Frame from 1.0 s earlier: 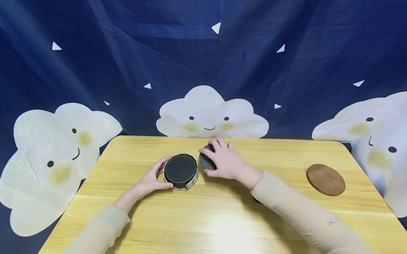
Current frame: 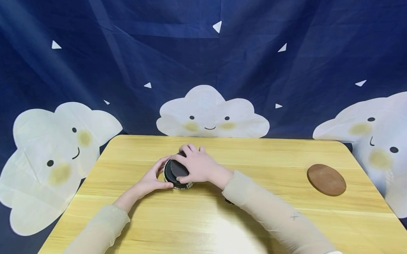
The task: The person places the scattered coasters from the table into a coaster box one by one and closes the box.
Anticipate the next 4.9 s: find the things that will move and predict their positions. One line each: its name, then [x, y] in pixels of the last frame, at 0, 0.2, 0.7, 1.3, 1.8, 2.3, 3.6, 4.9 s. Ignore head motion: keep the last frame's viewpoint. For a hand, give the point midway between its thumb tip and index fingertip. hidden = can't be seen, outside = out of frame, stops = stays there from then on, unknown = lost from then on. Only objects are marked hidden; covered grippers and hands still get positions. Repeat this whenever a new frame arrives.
right hand: [172, 169] [169, 170] [167, 173] [167, 173] [172, 169] [191, 164] [257, 163] [311, 172]

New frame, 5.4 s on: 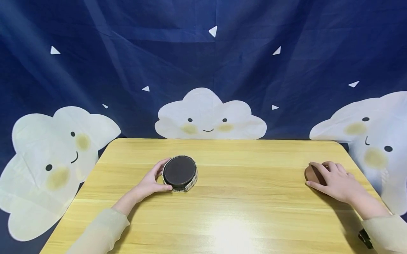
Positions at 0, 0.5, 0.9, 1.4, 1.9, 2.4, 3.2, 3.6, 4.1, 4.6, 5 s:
light brown round coaster: [323, 179] [322, 178] [319, 177] [307, 173] [286, 167] [266, 164] [235, 161] [220, 162] [204, 163] [190, 166] [186, 168]
right hand: [309, 173] [309, 174] [307, 174] [293, 172] [274, 166] [255, 164] [224, 163] [208, 164] [194, 167] [179, 171] [174, 172]

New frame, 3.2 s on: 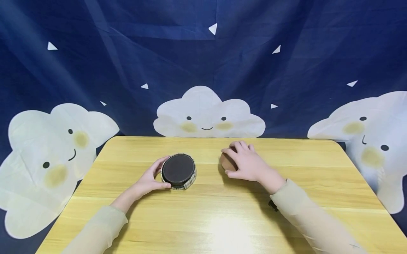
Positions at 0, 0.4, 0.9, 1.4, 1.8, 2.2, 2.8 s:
light brown round coaster: [234, 159] [219, 160] [204, 161] [190, 164] [185, 166] [178, 169] [176, 169]
right hand: [223, 162] [207, 162] [192, 165] [178, 169] [173, 170] [165, 172] [162, 173]

